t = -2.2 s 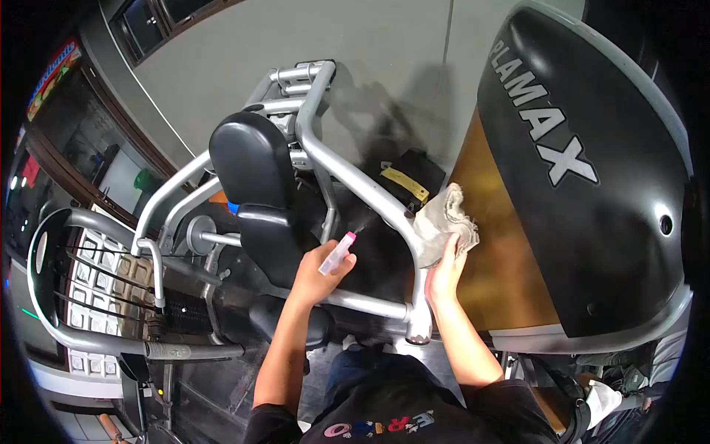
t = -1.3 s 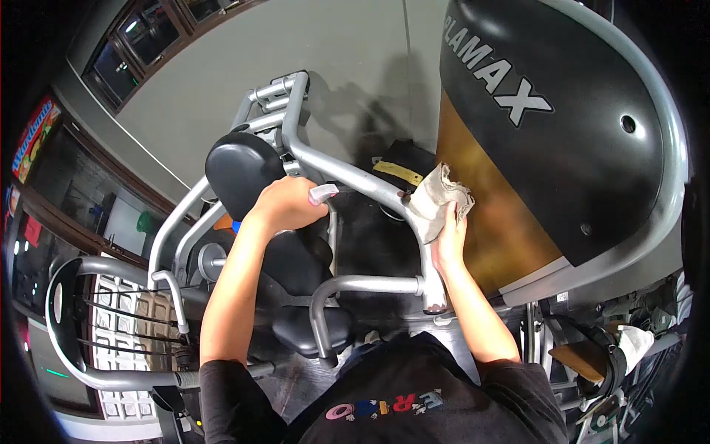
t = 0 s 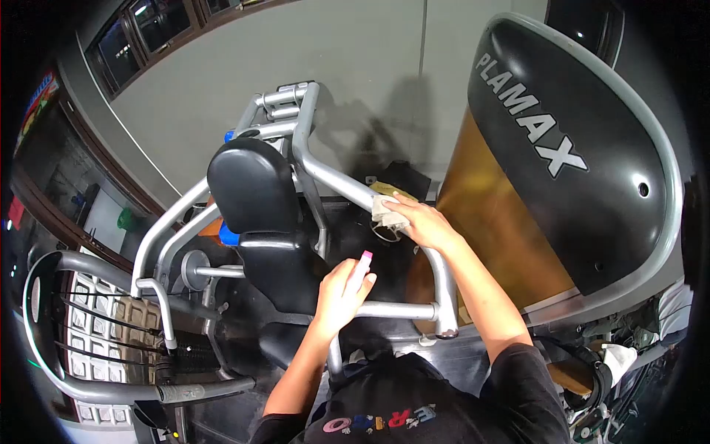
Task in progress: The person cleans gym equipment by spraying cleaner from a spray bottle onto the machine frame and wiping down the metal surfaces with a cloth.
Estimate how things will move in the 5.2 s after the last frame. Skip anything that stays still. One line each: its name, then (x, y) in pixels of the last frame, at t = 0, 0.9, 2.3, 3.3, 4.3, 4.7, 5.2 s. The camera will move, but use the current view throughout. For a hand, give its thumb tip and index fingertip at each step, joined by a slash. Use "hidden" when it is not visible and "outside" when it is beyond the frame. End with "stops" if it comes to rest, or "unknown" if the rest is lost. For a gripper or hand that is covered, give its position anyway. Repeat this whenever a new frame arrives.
clear spray bottle with pink nozzle: (356, 277) (364, 283) (371, 288) (366, 286) (366, 258) (395, 268) (391, 299)
off-white cleaning cloth: (390, 213) (390, 202) (373, 175) (342, 187) (476, 297) (476, 309) (489, 302)
left hand: (373, 277)/(365, 271) (375, 283)/(376, 261) (381, 288)/(375, 279) (379, 285)/(368, 275) (384, 258)/(368, 263) (412, 274)/(393, 275) (414, 307)/(403, 303)
right hand: (410, 222)/(386, 203) (405, 209)/(392, 197) (395, 187)/(383, 166) (357, 197)/(338, 185) (496, 286)/(481, 277) (492, 300)/(478, 298) (501, 297)/(488, 290)

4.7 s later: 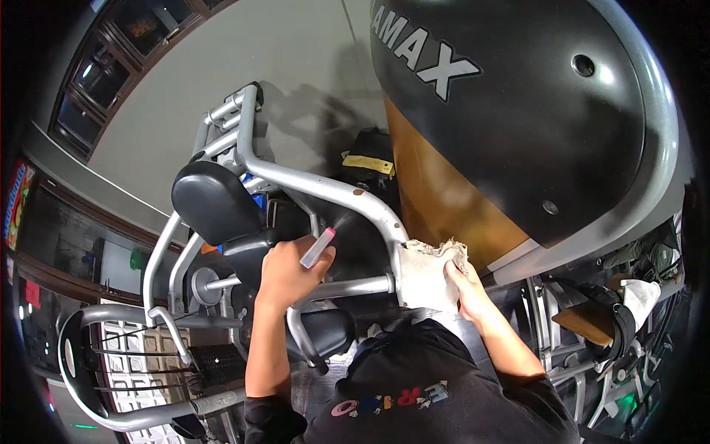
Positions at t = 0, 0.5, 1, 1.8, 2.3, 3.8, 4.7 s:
clear spray bottle with pink nozzle: (316, 251) (304, 285) (284, 251) (286, 239) (299, 241) (313, 251) (384, 342)
off-white cleaning cloth: (430, 274) (443, 265) (341, 196) (294, 175) (362, 260) (423, 222) (419, 281)
left hand: (332, 254)/(319, 258) (329, 290)/(322, 286) (274, 222)/(270, 203) (299, 228)/(291, 238) (310, 235)/(301, 241) (330, 246)/(324, 246) (399, 349)/(401, 324)
right hand: (447, 262)/(434, 261) (456, 258)/(442, 251) (360, 197)/(345, 181) (315, 185)/(303, 169) (368, 265)/(373, 258) (465, 223)/(418, 202) (458, 285)/(426, 263)

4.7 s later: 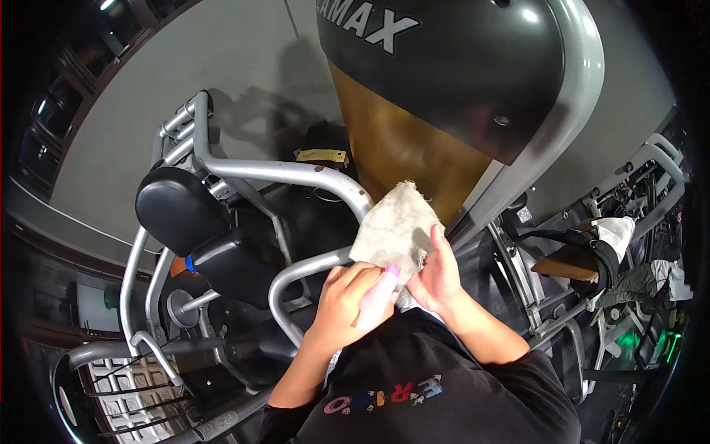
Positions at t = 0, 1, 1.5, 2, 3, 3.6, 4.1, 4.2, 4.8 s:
clear spray bottle with pink nozzle: (376, 297) (351, 266) (401, 305) (354, 287) (357, 300) (305, 293) (308, 291) (311, 292) (326, 290)
off-white cleaning cloth: (397, 231) (400, 247) (406, 242) (443, 213) (435, 229) (382, 139) (360, 212) (351, 197) (349, 194)
left hand: (393, 302)/(390, 274) (376, 255)/(366, 249) (416, 303)/(412, 285) (369, 273)/(364, 275) (376, 298)/(367, 301) (302, 268)/(305, 262) (312, 273)/(311, 261) (318, 275)/(319, 266) (342, 287)/(340, 281)
right hand: (436, 224)/(400, 214) (435, 223)/(391, 224) (410, 249)/(400, 234) (456, 218)/(449, 198) (441, 236)/(435, 220) (380, 155)/(375, 135) (395, 220)/(362, 212) (378, 200)/(352, 187) (381, 208)/(359, 185)

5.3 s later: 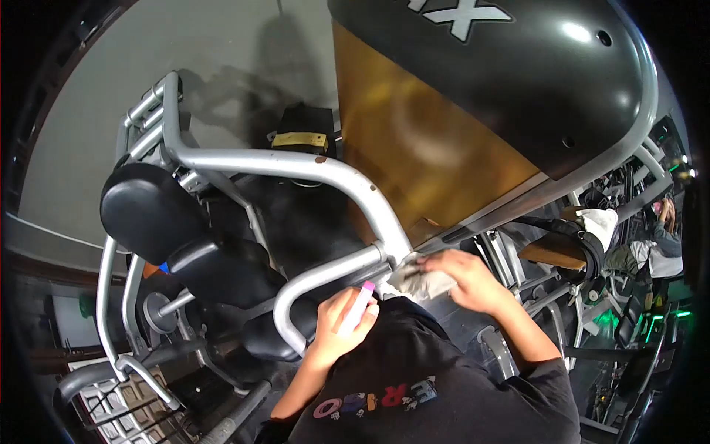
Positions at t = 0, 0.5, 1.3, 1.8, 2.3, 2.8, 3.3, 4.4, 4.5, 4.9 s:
clear spray bottle with pink nozzle: (355, 311) (356, 311) (361, 312) (380, 312) (394, 326) (405, 343) (364, 400) (345, 397) (343, 394) (354, 364)
off-white cleaning cloth: (420, 277) (403, 274) (409, 271) (400, 200) (444, 225) (396, 275) (442, 268) (427, 331) (421, 330) (441, 322)
left hand: (375, 303)/(370, 301) (376, 307)/(371, 303) (379, 306)/(373, 303) (399, 307)/(392, 303) (410, 320)/(401, 317) (424, 336)/(416, 333) (387, 397)/(382, 391) (359, 390)/(357, 383) (356, 383)/(353, 372) (367, 337)/(361, 333)
right hand: (448, 283)/(426, 267) (419, 294)/(407, 288) (430, 270)/(413, 254) (401, 208)/(390, 199) (455, 234)/(445, 207) (410, 290)/(396, 285) (458, 275)/(453, 252) (437, 335)/(439, 314) (431, 335)/(432, 313) (450, 326)/(445, 307)

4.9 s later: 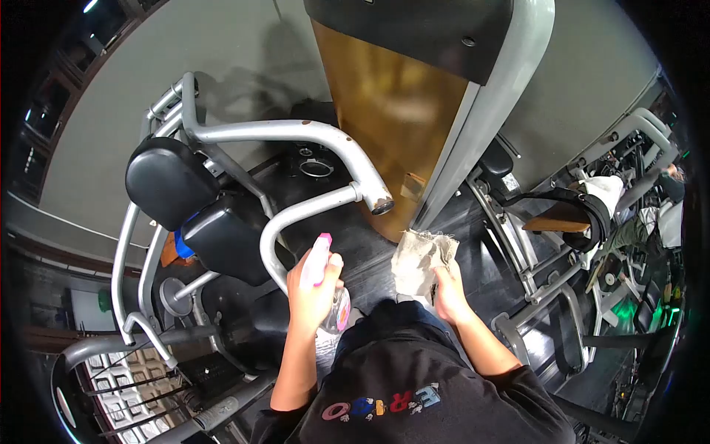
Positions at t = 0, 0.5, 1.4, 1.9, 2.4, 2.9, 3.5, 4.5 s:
clear spray bottle with pink nozzle: (326, 286) (337, 280) (346, 305) (324, 363) (301, 365) (288, 362) (267, 357) (263, 355)
off-white cleaning cloth: (423, 262) (444, 259) (437, 253) (410, 265) (399, 221) (330, 199) (274, 238) (250, 278)
left hand: (336, 255)/(334, 256) (330, 249)/(315, 236) (307, 296)/(309, 293) (304, 346)/(305, 342) (301, 348)/(302, 344) (289, 347)/(292, 346) (266, 343)/(270, 339) (262, 342)/(264, 338)
right hand: (432, 266)/(426, 248) (453, 257)/(445, 243) (443, 249)/(432, 236) (419, 262)/(406, 246) (406, 223)/(408, 200) (343, 212)/(327, 197) (283, 262)/(274, 243) (268, 274)/(259, 259)

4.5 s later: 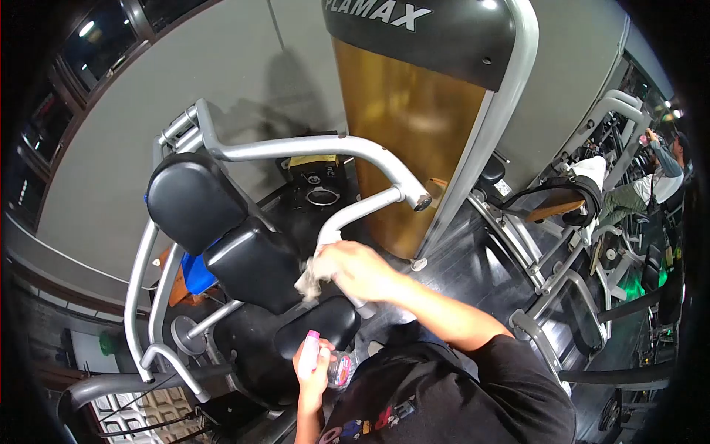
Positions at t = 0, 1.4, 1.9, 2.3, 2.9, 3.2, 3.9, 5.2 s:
clear spray bottle with pink nozzle: (327, 362) (325, 369) (329, 366) (340, 369) (344, 362) (351, 362) (386, 343) (414, 310)
off-white cleaning cloth: (316, 275) (340, 293) (387, 282) (348, 289) (411, 261) (399, 162) (407, 260) (435, 170)
left hand: (326, 348)/(325, 344) (329, 355)/(329, 354) (334, 353)/(333, 352) (343, 354)/(341, 353) (349, 344)/(347, 343) (359, 348)/(356, 344) (394, 329)/(389, 329) (412, 290)/(409, 290)
right hand: (336, 268)/(324, 255) (354, 313)/(339, 303) (400, 280)/(390, 268) (356, 278)/(346, 282) (419, 255)/(414, 247) (408, 181)/(407, 163) (416, 254)/(400, 243) (442, 160)/(431, 151)

